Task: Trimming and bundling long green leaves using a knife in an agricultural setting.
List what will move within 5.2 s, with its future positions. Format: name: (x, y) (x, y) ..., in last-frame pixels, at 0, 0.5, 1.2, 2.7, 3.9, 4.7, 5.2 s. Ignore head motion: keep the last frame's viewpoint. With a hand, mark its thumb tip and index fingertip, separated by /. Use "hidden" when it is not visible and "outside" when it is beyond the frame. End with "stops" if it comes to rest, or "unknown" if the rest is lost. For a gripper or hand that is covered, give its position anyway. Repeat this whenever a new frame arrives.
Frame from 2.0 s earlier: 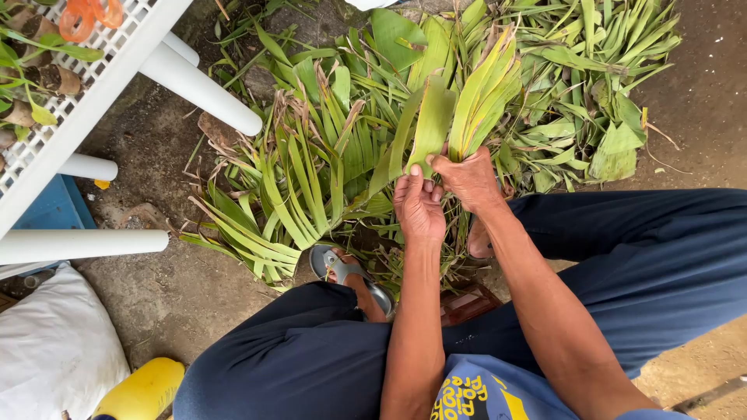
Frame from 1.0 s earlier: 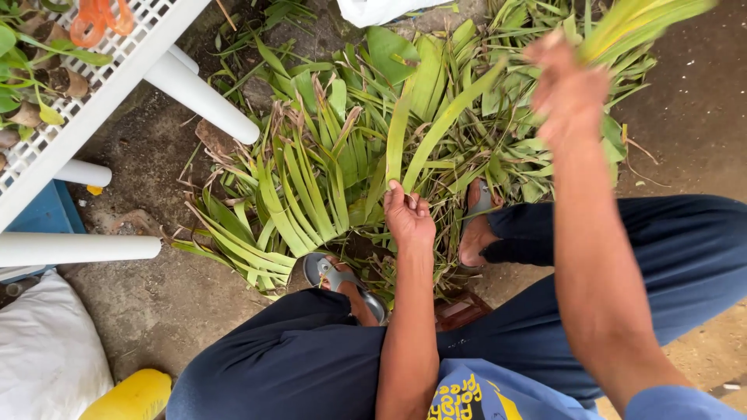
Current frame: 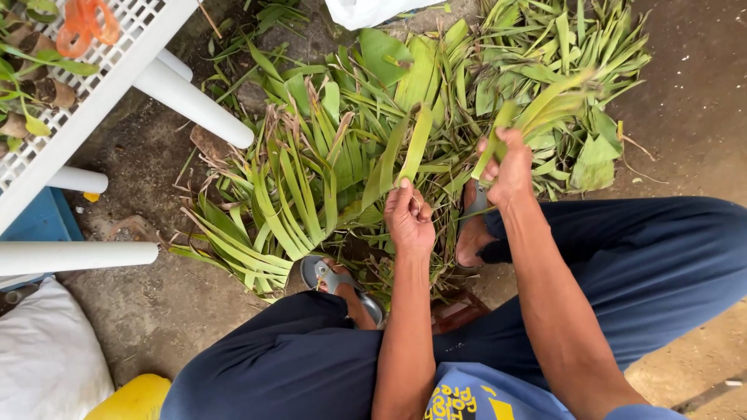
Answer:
bundle of long green leaf strips: (544, 111) (505, 124) (469, 135) (474, 110) (448, 108) (453, 111) (465, 117)
long green leaf: (416, 145) (414, 146) (417, 145) (433, 138) (414, 143) (412, 150) (420, 147)
left hand: (406, 178)/(408, 194) (401, 178)/(404, 197) (403, 180)/(407, 195) (420, 189)/(416, 196) (407, 167)/(407, 168) (391, 172)/(389, 171) (389, 169)/(393, 165)
right hand: (498, 128)/(486, 134) (462, 149)/(465, 154) (431, 151)/(427, 166) (424, 159)/(435, 162) (416, 168)/(423, 166) (413, 176)/(413, 165) (420, 170)/(426, 162)

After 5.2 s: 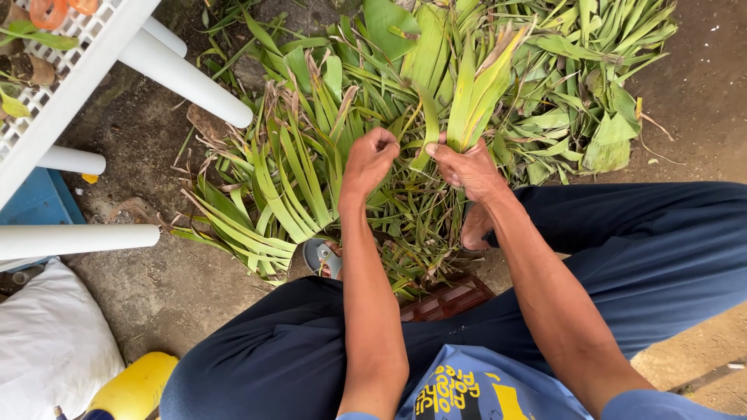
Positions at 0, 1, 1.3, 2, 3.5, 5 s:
bundle of long green leaf strips: (477, 93) (467, 94) (467, 93) (474, 101) (490, 110) (520, 106)
long green leaf: (428, 126) (421, 135) (423, 135) (431, 124) (448, 127) hidden
long green leaf: hidden hidden hidden hidden (390, 134) (370, 88)
left hand: (395, 150)/(399, 145) (414, 164)/(411, 166) (415, 164)/(412, 166) (415, 162)/(413, 150) (393, 146)/(375, 140) (372, 148)/(390, 160)
right hand: (428, 151)/(434, 142) (422, 149)/(428, 151) (422, 151)/(428, 151) (427, 147)/(436, 142) (437, 141)/(446, 148) (483, 101)/(484, 113)

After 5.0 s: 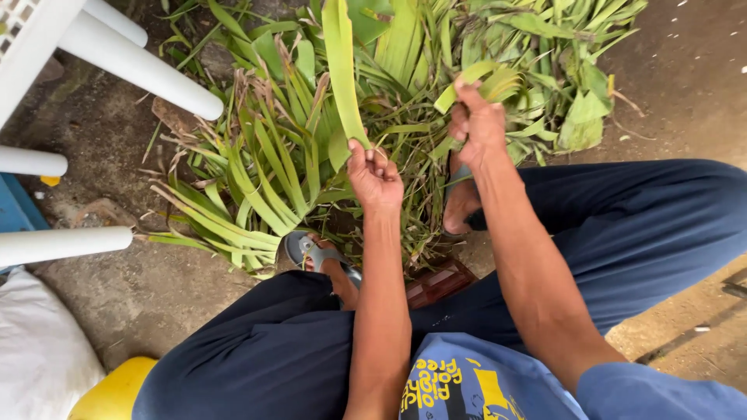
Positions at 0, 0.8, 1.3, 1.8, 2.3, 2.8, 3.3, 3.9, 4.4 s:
bundle of long green leaf strips: (495, 86) (481, 102) (461, 48) (441, 70) (447, 69) (443, 69) (441, 65) stops
long green leaf: (342, 72) (356, 80) (388, 68) (395, 70) (403, 69) (402, 68) (400, 68) (403, 69) (401, 78)
left hand: (347, 136)/(367, 147) (360, 139)/(371, 150) (383, 137)/(389, 142) (381, 139)/(385, 142) (388, 140)/(386, 141) (384, 139)/(384, 141) (382, 138)/(384, 139) (382, 139)/(382, 136) (380, 135)/(378, 130)
right hand: (458, 82)/(460, 95) (448, 96)/(439, 111) (409, 108)/(411, 115) (393, 119)/(399, 119) (398, 116)/(405, 116) (399, 125)/(403, 122) (394, 123)/(396, 116) (397, 127)/(402, 125) (395, 128)/(401, 128)

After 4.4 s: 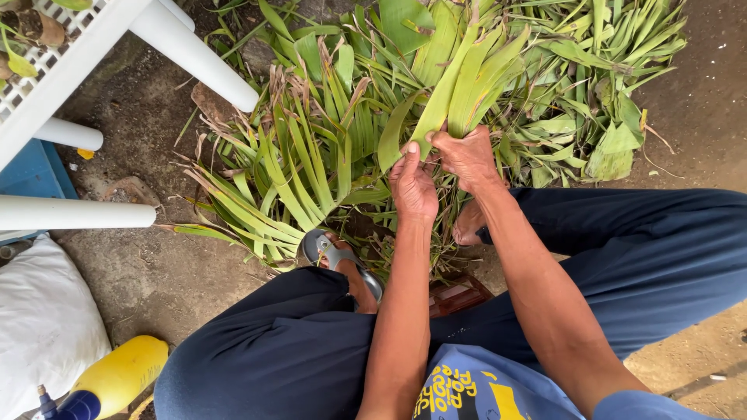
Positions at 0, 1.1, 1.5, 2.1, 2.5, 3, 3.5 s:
bundle of long green leaf strips: (481, 84) (518, 68) (590, 99) (479, 121) (534, 115) (490, 122) (500, 118)
long green leaf: (444, 91) (450, 104) (467, 128) (420, 113) (419, 119) (437, 134) (437, 131)
left hand: (416, 144)/(414, 139) (415, 147)/(419, 143) (397, 149)/(410, 144) (406, 147)/(413, 141) (402, 158)/(414, 154) (417, 156)/(432, 166) (410, 156)/(422, 169)
right hand: (431, 139)/(438, 140) (463, 91)/(471, 96) (611, 81)/(572, 67) (433, 134)/(440, 146) (487, 106)/(488, 120) (461, 130)/(460, 142) (464, 124)/(451, 137)

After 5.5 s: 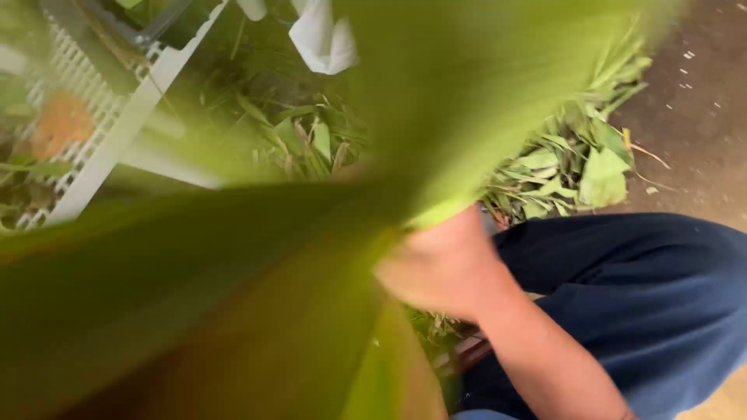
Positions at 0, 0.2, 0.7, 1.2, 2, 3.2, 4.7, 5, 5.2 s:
bundle of long green leaf strips: (397, 198) (486, 183) (471, 175) (447, 153) (423, 149) (399, 152) (413, 138) (446, 131) (472, 126)
broad green leaf: hidden (383, 180) (370, 185) (383, 173) (378, 179) (359, 183) (364, 182) (347, 171) (347, 204)
left hand: (373, 216)/(379, 210) (365, 220)/(378, 225) (345, 230)/(355, 212) (363, 233)/(368, 223) (373, 225)/(376, 224) (366, 224)/(364, 226) (362, 228)/(362, 238) (347, 233)/(350, 249) (349, 233)/(354, 247)
right hand: (346, 236)/(305, 211) (424, 206)/(417, 217) (432, 189)/(424, 200) (393, 190)/(396, 200) (390, 210)/(394, 207) (372, 214)/(374, 209) (383, 187)/(392, 193) unknown

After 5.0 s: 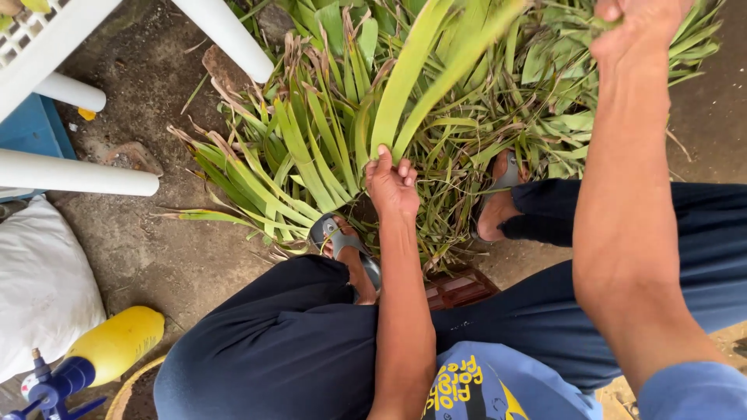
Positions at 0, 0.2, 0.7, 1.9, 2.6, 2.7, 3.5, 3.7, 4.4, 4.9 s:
bundle of long green leaf strips: (536, 50) (568, 49) (476, 92) (464, 90) (466, 88) (465, 89) (614, 42) (668, 25) (514, 98) (498, 114)
broad green leaf: (403, 79) (390, 118) (403, 117) (415, 117) (422, 112) (422, 112) (427, 77) (412, 101) (418, 116) (423, 121)
left hand: (384, 147)/(382, 166) (385, 149)/(385, 166) (387, 145)/(399, 161) (402, 140)/(408, 164) (410, 138)/(408, 164) (410, 138)/(406, 164) (398, 147)/(401, 145) (401, 144)/(405, 151) (406, 147)/(415, 143) (416, 153)/(423, 149)

